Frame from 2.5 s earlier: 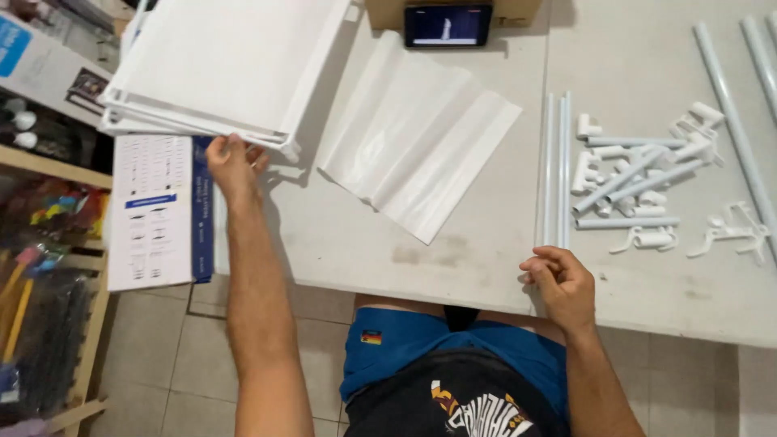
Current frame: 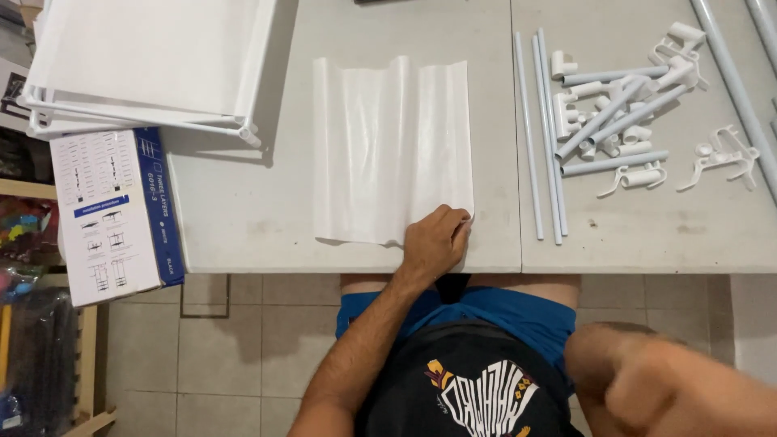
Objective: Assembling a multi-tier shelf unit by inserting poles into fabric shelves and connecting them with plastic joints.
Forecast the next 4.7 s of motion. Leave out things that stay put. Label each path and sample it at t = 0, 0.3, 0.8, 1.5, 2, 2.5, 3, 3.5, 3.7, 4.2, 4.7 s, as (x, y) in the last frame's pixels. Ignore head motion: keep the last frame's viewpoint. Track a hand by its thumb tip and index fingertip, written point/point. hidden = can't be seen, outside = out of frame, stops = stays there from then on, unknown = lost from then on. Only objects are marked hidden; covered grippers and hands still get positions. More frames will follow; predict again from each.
white fabric shelf sheet: (393, 152) (390, 152) (431, 180) (486, 169) (497, 174) (492, 188) (470, 121) (372, 343) (385, 258) (477, 195) (459, 215)
left hand: (466, 224)/(466, 219) (460, 223)/(464, 215) (353, 191)/(331, 179) (351, 190)/(340, 173) (397, 202)/(387, 205) (410, 220)/(403, 217) (481, 190)/(482, 168) (541, 387)/(553, 375) (482, 331)/(486, 324) (458, 239)/(446, 219) (449, 257)/(443, 242)
right hand: outside/(727, 424) (492, 225)/(493, 213) (511, 226)/(519, 195) (549, 227)/(557, 202) (559, 234)/(568, 209) (552, 236)/(553, 213) (482, 207)/(487, 168) (423, 281)/(392, 305) (457, 248)/(434, 238) (458, 239)/(472, 225) (435, 281)/(445, 268)

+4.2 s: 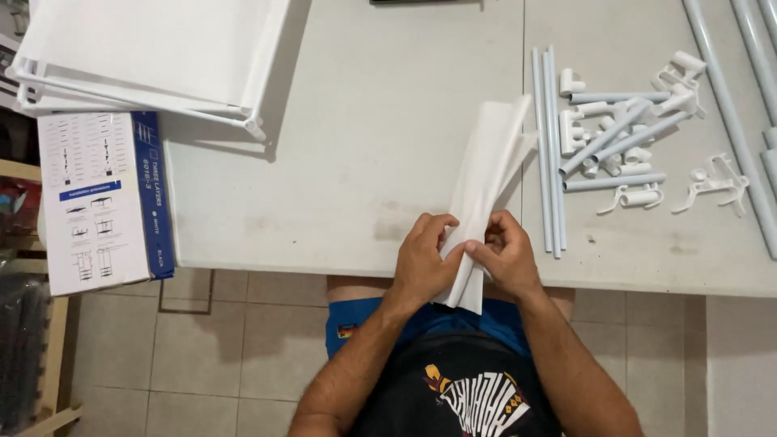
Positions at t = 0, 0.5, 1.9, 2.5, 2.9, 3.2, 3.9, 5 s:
white fabric shelf sheet: (486, 200) (469, 219) (423, 191) (422, 186) (412, 177) stops
thin pale blue pole: (541, 149) (541, 149) (541, 149) (541, 149) (541, 149) (552, 144) (643, 205) (571, 312)
left hand: (466, 243)/(455, 221) (457, 261)/(450, 245) (446, 274)/(438, 243) (465, 284)/(460, 260) (479, 268)/(476, 269) (472, 257)/(468, 258) (459, 248)/(458, 248) (471, 265)/(469, 265)
right hand: (465, 243)/(478, 230) (443, 283)/(453, 271) (521, 118)/(524, 96) (495, 266)/(495, 260) (528, 243)/(542, 225) (542, 225)/(558, 213) (601, 269)/(591, 261) (631, 358)/(632, 357)

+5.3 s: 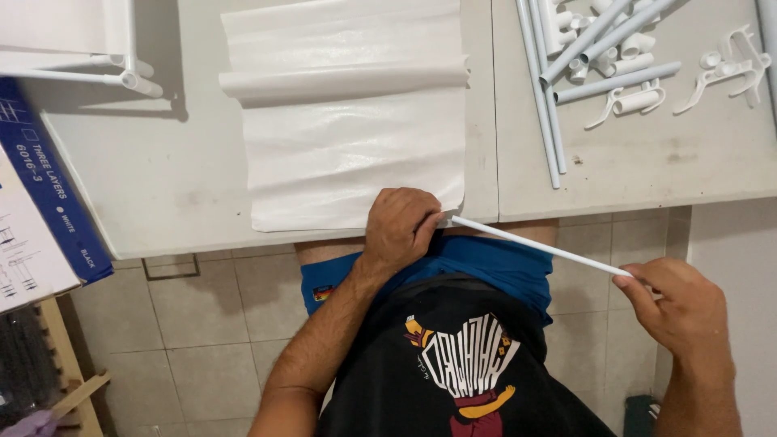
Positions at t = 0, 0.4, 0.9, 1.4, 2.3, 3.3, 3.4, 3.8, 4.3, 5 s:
white fabric shelf sheet: (350, 112) (348, 112) (348, 112) (349, 111) (339, 109) (332, 78) (321, 85) (326, 75) stops
thin pale blue pole: (550, 250) (557, 245) (555, 248) (562, 242) (528, 239) (406, 185) (404, 189) (421, 164) (412, 145) (368, 172)
left hand: (441, 212)/(438, 210) (439, 212)/(437, 212) (439, 212)/(437, 212) (443, 215)/(443, 210) (443, 218)/(433, 220) (437, 184)/(446, 179) (434, 178)/(444, 176) stops
right hand: (619, 277)/(624, 274) (621, 274)/(624, 273) (617, 281)/(617, 277) (632, 269)/(643, 266) (614, 232)/(609, 218) (489, 182)/(500, 163) (527, 171)/(538, 156) (614, 92)/(638, 72) (646, 82)/(675, 35) (664, 106)/(681, 109)

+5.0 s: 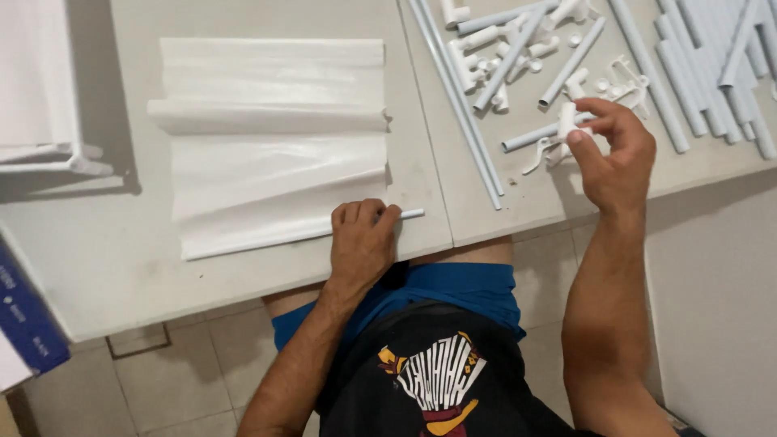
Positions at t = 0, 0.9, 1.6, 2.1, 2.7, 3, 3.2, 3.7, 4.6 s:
white fabric shelf sheet: (277, 140) (271, 140) (255, 139) (264, 141) (265, 140) (267, 140) (269, 141) (271, 143) (274, 152)
white plastic corner joint: (569, 124) (409, 176) (426, 185) (434, 182) (433, 188) (434, 191) (438, 191) (439, 197) (434, 205)
left hand: (388, 218)/(395, 215) (380, 200)/(382, 196) (380, 207)/(378, 200) (388, 206)/(386, 203) (392, 211)/(388, 204) (392, 211)/(389, 206) (392, 210)/(390, 210) (395, 214)/(394, 213) (398, 215)/(408, 214)
right hand: (568, 135)/(582, 135) (414, 214)/(419, 191) (415, 186)/(420, 165) (424, 181)/(416, 182) (433, 198)/(418, 162) (431, 199)/(429, 183) (437, 191)/(435, 182) (434, 196)/(433, 191) (449, 203)/(430, 194)

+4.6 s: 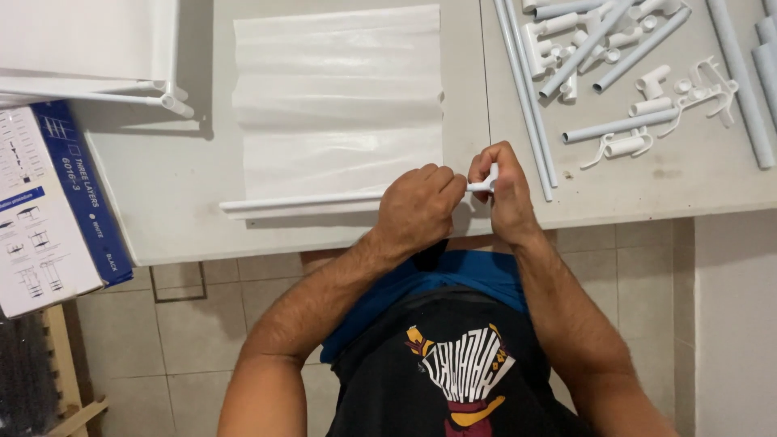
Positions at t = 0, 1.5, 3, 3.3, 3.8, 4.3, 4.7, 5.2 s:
white fabric shelf sheet: (340, 109) (332, 125) (337, 89) stops
thin pale blue pole: (352, 197) (366, 234) stops
thin pale blue pole: (522, 95) (523, 79) stops
white plastic corner joint: (486, 181) (483, 235) stops
left hand: (448, 186)/(457, 188) (412, 105)/(411, 88) outside/(422, 2) outside/(422, 2) outside/(421, 5) stops
right hand: (503, 177)/(482, 171) (547, 150)/(558, 149) (605, 129)/(600, 125) (605, 129)/(599, 124) (604, 135)/(597, 126) (600, 117)/(602, 118) (602, 120)/(603, 120) (601, 129)/(599, 127)

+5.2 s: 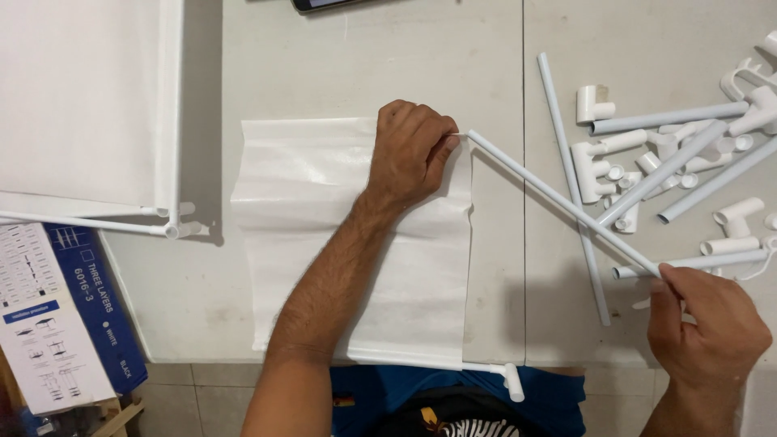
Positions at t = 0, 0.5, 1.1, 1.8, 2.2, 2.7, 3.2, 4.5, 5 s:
white fabric shelf sheet: (352, 237) (352, 237) (352, 237) (353, 235) (352, 236) (360, 241) (349, 233) (367, 228) (367, 228)
thin pale blue pole: (569, 206) (563, 209) (559, 212) (562, 216) (582, 212) (611, 216) (525, 171) (361, 108) (361, 108)
left hand: (451, 133)/(452, 137) (453, 132)/(453, 136) (452, 132)/(453, 135) (457, 133)/(465, 139) (461, 142)/(462, 150) (500, 185)/(495, 179) (466, 159)/(465, 168) unknown
right hand: (668, 275)/(666, 270) (659, 285)/(655, 274) (651, 288)/(647, 278) (662, 289)/(652, 276) (694, 272)/(694, 256) (729, 255)/(722, 238) (660, 220)/(671, 201) (545, 293)/(545, 284) (540, 293)/(546, 284)

